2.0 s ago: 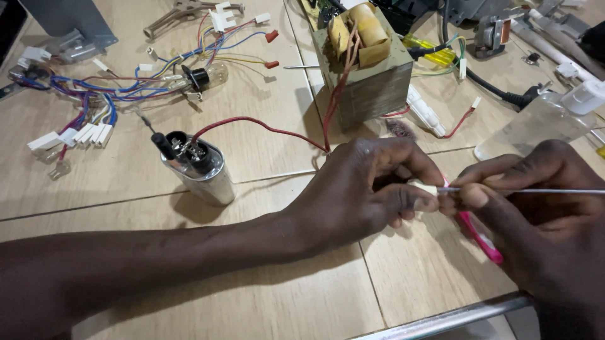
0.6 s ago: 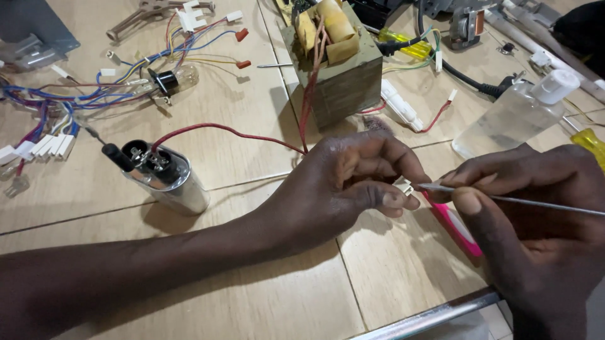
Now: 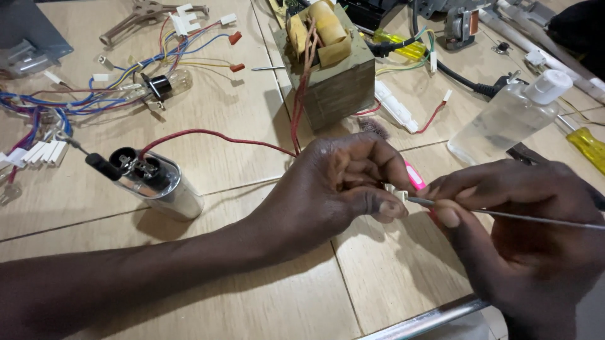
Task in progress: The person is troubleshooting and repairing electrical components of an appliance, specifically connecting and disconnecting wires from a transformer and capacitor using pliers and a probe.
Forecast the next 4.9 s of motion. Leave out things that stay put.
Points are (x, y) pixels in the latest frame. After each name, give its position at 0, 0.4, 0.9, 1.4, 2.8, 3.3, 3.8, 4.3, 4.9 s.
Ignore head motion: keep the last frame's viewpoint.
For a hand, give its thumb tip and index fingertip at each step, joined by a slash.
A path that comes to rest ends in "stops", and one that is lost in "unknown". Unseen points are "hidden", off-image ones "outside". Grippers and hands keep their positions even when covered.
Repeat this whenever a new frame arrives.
small white plastic connector housing: (398, 195) (395, 191) (394, 191) (393, 176) (424, 195) (408, 198) (409, 209) (413, 216) (425, 232)
thin metal probe rod: (510, 215) (515, 202) (508, 212) (536, 226) (489, 231) (558, 226) (553, 189) (556, 195) (564, 197)
left hand: (406, 208)/(402, 188) (406, 215)/(410, 188) (403, 202)/(414, 185) (398, 190)/(411, 177) (425, 234)/(414, 186) (417, 222)/(393, 197) (406, 231)/(405, 209) (409, 232)/(411, 219) (419, 246)/(423, 235)
right hand: (436, 197)/(468, 201) (434, 187)/(458, 193) (433, 199)/(444, 194) (501, 221)/(506, 211) (428, 207)/(440, 185) (579, 186)/(479, 175) (498, 191)/(474, 192) (456, 201)/(452, 224) (450, 208)/(443, 227)

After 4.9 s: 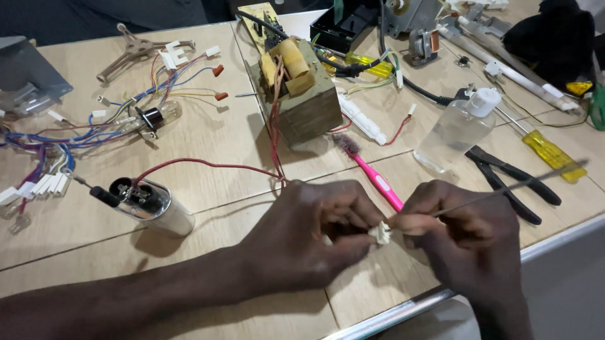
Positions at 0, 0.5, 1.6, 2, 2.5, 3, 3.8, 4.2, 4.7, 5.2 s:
small white plastic connector housing: (381, 232) (394, 286) (397, 249) (416, 235) (364, 243) (335, 247) (321, 242) (325, 235) (296, 229) (305, 229)
thin metal probe rod: (492, 195) (413, 168) (385, 173) stops
left hand: (377, 245)/(380, 235) (376, 289)/(402, 281) (378, 266)/(372, 258) (303, 222)/(285, 219) (293, 203)/(291, 218) (289, 211)/(281, 220) (303, 247)/(299, 236) (293, 247)/(313, 222) (295, 241)/(299, 215) (298, 237)/(304, 224)
right hand: (400, 210)/(398, 227) (421, 180)/(415, 209) (413, 230)/(397, 235) (418, 202)/(395, 227) (370, 236)/(359, 227) (343, 235)/(338, 228) (336, 238)/(328, 222) (341, 243)/(337, 217) (311, 230)/(324, 224) (320, 233)/(324, 217)

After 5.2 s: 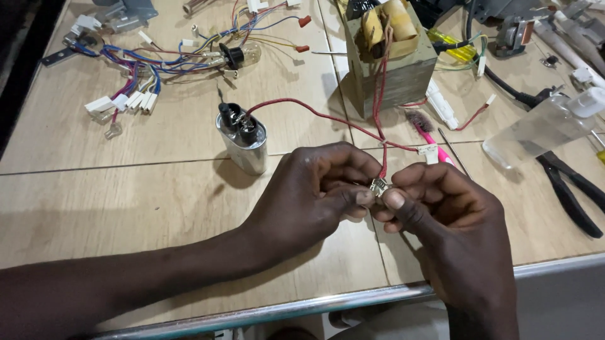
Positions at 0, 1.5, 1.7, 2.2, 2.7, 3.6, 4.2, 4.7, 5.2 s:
small white plastic connector housing: (377, 189) (357, 153) (355, 153) (355, 153) (369, 166) (371, 158) (372, 162) (378, 161) (389, 169)
left hand: (373, 194)/(379, 183) (363, 170)/(347, 155) (362, 170)/(342, 153) (366, 168)/(351, 147) (371, 179)/(360, 168) (375, 175)/(352, 164) (377, 178)/(358, 162) (391, 184)/(372, 161) (402, 185)/(378, 181)
right hand: (391, 196)/(395, 183) (385, 147)/(393, 149) (378, 150)/(390, 155) (378, 153)/(385, 157) (391, 137)/(407, 151) (385, 137)/(397, 153) (380, 145)/(393, 162) (382, 150)/(388, 164) (385, 150)/(391, 169)

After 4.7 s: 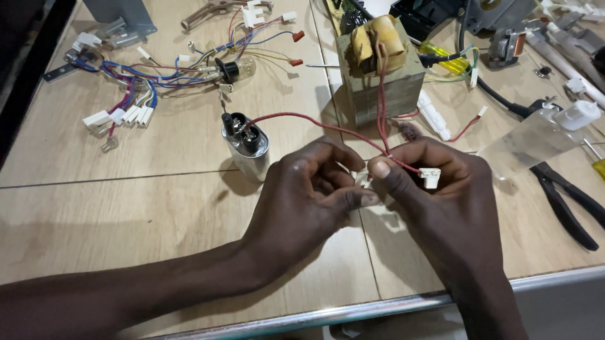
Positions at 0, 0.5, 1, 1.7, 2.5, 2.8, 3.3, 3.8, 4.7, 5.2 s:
small white plastic connector housing: (363, 178) (371, 186) (370, 182) hidden hidden (303, 196) stops
silver capacitor: (248, 148) (248, 148) (248, 148) (248, 148) (228, 146) (220, 179) (217, 149) stops
transformer with red leads: (380, 70) (380, 70) (380, 70) (380, 70) (358, 69) (339, 91) (345, 112) (347, 120) (351, 124) (351, 124)
left hand: (380, 198)/(361, 175) (389, 200)/(366, 196) (385, 200)/(369, 185) (333, 171)/(337, 169) (325, 170)/(338, 170) (317, 161)/(334, 157) (318, 158)/(295, 138) (330, 138)/(291, 123) (279, 166)/(304, 131) (252, 201)/(279, 209)
right hand: (371, 164)/(378, 177) (374, 165)/(380, 183) (375, 163)/(386, 181) (493, 111)/(453, 112) (362, 110)/(359, 11) (328, 124)/(325, 41) (363, 67)/(346, 51) (372, 79)/(352, 72) (451, 131)/(448, 135) (502, 221)/(495, 208)

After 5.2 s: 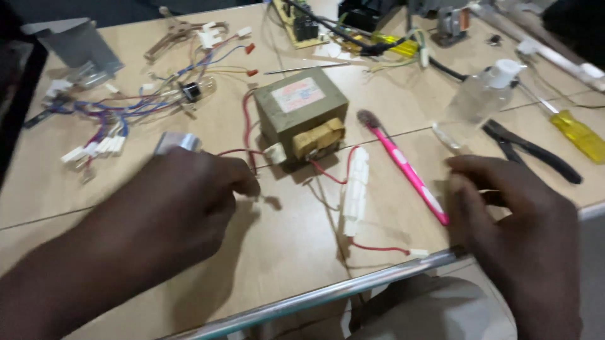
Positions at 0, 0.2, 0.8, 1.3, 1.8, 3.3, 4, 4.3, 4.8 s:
transformer with red leads: (301, 115) (301, 115) (302, 115) (309, 111) (299, 110) (298, 98) (274, 100) (275, 100) (255, 73)
white fuse holder with red wires: (355, 192) (355, 192) (355, 192) (355, 192) (355, 192) (474, 206) (449, 165) (457, 163) (407, 125)
black needle-nose pliers: (525, 151) (525, 151) (443, 249) (399, 303) (316, 207) (379, 311) (393, 284) (408, 286) (449, 292)
left hand: (216, 200)/(246, 204) (252, 150)/(270, 150) (295, 176)/(282, 111) (297, 156)/(290, 115) (306, 144)/(284, 137) (319, 67)/(299, 78) (310, 75)/(307, 62) (313, 86)/(327, 39) (388, 142)/(393, 157)
right hand: (453, 182)/(446, 171) (516, 165)/(511, 158) unknown

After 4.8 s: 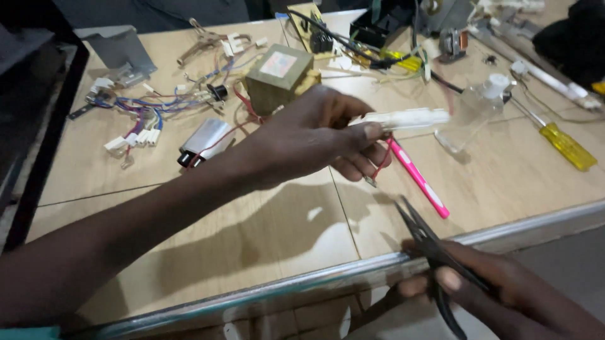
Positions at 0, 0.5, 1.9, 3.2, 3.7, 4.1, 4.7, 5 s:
white fuse holder with red wires: (402, 120) (357, 99) (360, 126) (369, 140) (368, 138) (366, 139) (368, 144) (385, 170)
black needle-nose pliers: (433, 253) (420, 230) (411, 216) (397, 234) (490, 216) (460, 176) (439, 169) (417, 149)
left hand: (386, 132)/(390, 147) (368, 118)/(367, 112) (360, 121)/(373, 125) (370, 144)/(404, 124) (365, 141)/(400, 121) (367, 151)/(402, 130) (375, 162)/(405, 137) (367, 163)/(412, 160)
right hand: (432, 252)/(409, 264) (414, 212)/(383, 208) (403, 230)/(376, 215) (389, 250)/(364, 238) (484, 235)/(465, 211) (449, 193)/(460, 162) (446, 178)/(446, 157) (471, 147)/(447, 134)

